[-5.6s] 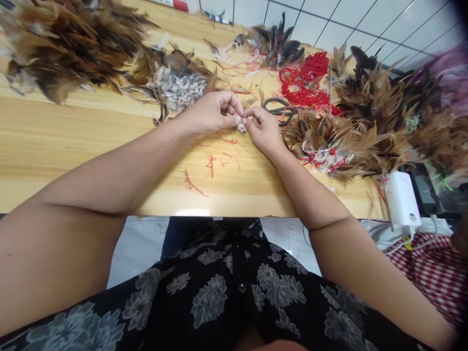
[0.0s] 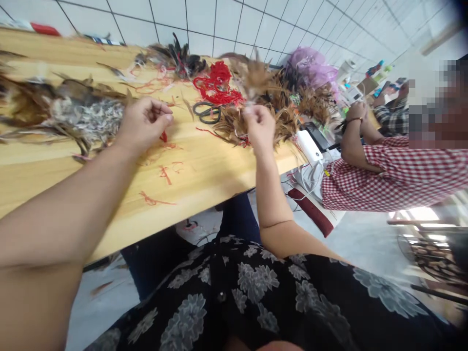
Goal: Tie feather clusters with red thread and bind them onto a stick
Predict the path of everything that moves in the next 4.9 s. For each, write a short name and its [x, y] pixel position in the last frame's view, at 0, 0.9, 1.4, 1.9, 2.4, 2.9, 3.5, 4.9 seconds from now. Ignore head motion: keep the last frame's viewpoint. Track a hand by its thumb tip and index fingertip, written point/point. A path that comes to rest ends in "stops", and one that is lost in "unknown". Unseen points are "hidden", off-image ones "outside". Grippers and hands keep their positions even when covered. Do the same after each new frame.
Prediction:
small brown and grey feather bunch: hidden hidden hidden hidden hidden [147, 107] [153, 111] [167, 110]
left hand: [171, 120]/[168, 116] [150, 106]/[145, 100] [92, 89]/[86, 83] [119, 120]/[111, 123] [118, 130]/[119, 129] [157, 118]/[138, 120] [156, 128]/[144, 123] [143, 118]/[144, 119]
right hand: [243, 104]/[240, 115] [225, 121]/[230, 124] [177, 119]/[175, 122] [173, 119]/[171, 121] [162, 117]/[160, 123] [140, 124]/[152, 131] [148, 123]/[163, 129] [150, 113]/[170, 123]

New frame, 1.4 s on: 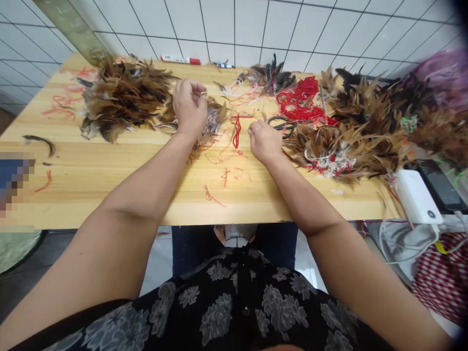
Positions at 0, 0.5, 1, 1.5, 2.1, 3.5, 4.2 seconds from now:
small brown and grey feather bunch: hidden hidden hidden [232, 119] [235, 122] [245, 123] [239, 126]
left hand: [204, 102]/[201, 98] [210, 126]/[206, 127] [208, 132]/[208, 132] [236, 128]/[222, 128] [232, 136]/[226, 131] [226, 127]/[227, 128] [236, 134]/[225, 133]
right hand: [251, 131]/[248, 132] [247, 130]/[245, 131] [240, 127]/[236, 131] [222, 131]/[228, 137] [228, 131]/[237, 137] [232, 124]/[244, 133] [225, 133]/[237, 139]

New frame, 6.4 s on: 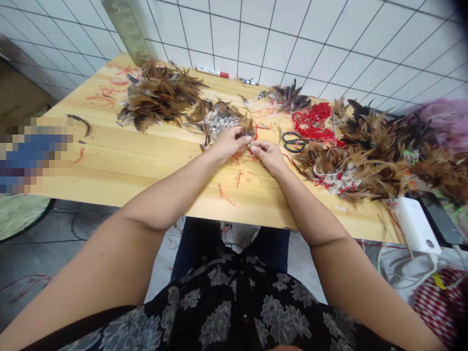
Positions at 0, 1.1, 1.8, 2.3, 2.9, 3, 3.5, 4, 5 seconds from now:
small brown and grey feather bunch: [249, 131] [243, 129] [244, 130] [247, 129] [246, 133] [247, 134] [255, 129] [265, 123] [255, 126]
left hand: [249, 142]/[242, 142] [256, 133]/[241, 139] [258, 134]/[244, 139] [254, 138]/[242, 143] [255, 151]/[244, 150] [259, 152]/[248, 146] [230, 132]/[230, 126] [222, 125]/[224, 123] [222, 136]/[221, 134]
right hand: [245, 147]/[247, 148] [238, 143]/[246, 150] [243, 142]/[249, 147] [241, 141]/[249, 146] [233, 149]/[247, 152] [234, 146]/[248, 151] [241, 133]/[248, 143] [257, 128]/[256, 138] [247, 130]/[252, 142]

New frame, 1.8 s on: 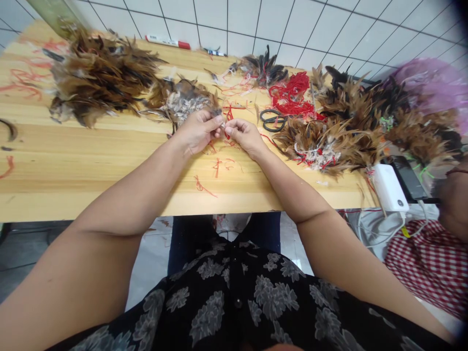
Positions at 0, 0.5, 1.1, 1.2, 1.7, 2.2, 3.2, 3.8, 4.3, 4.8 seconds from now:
small brown and grey feather bunch: [216, 110] [219, 109] [219, 114] [220, 115] [229, 109] [241, 101] [229, 105] [232, 106] stops
left hand: [233, 114]/[218, 121] [229, 120]/[217, 127] [232, 135]/[220, 134] [235, 135]/[223, 129] [201, 115]/[200, 108] [191, 108]/[192, 105] [193, 121]/[191, 118] [199, 127]/[198, 126] [208, 133]/[207, 130] [206, 114]/[206, 116]
right hand: [216, 125]/[226, 130] [214, 124]/[226, 129] [208, 134]/[225, 137] [208, 131]/[225, 135] [214, 115]/[225, 126] [232, 107]/[233, 119] [220, 111]/[229, 124] stops

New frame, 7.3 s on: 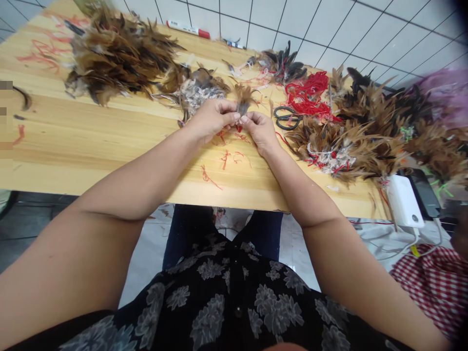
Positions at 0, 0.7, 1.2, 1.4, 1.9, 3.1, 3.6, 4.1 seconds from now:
small brown and grey feather bunch: [243, 103] [231, 97] [233, 100] [233, 99] [236, 106] [252, 98] [244, 103] [243, 104]
left hand: [241, 120]/[235, 115] [246, 104]/[231, 110] [248, 110]/[235, 115] [246, 109]/[233, 114] [251, 116]/[233, 118] [225, 119]/[220, 114] [247, 109]/[231, 109] [247, 114]/[231, 113]
right hand: [230, 110]/[241, 121] [228, 112]/[237, 124] [226, 112]/[239, 124] [227, 111]/[238, 122] [228, 116]/[238, 124] [240, 106]/[244, 120] [232, 108]/[242, 121] [226, 109]/[241, 124]

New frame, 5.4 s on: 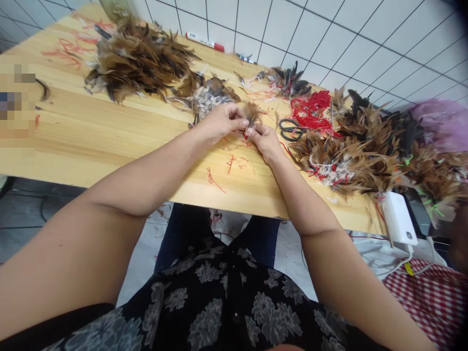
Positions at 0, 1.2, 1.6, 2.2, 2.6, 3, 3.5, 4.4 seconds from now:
small brown and grey feather bunch: [251, 116] [262, 110] [258, 109] [252, 114] [255, 114] [261, 110] [263, 110] [254, 113]
left hand: [251, 124]/[241, 120] [229, 109]/[226, 108] [249, 121]/[239, 117] [250, 119]/[238, 114] [252, 122]/[244, 116] [253, 130]/[246, 123] [231, 118]/[228, 116] [251, 130]/[243, 126]
right hand: [237, 123]/[247, 134] [249, 114]/[253, 130] [242, 115]/[250, 130] [237, 119]/[250, 133] [234, 121]/[249, 135] [240, 116]/[249, 129] [242, 113]/[250, 129] [232, 126]/[247, 136]

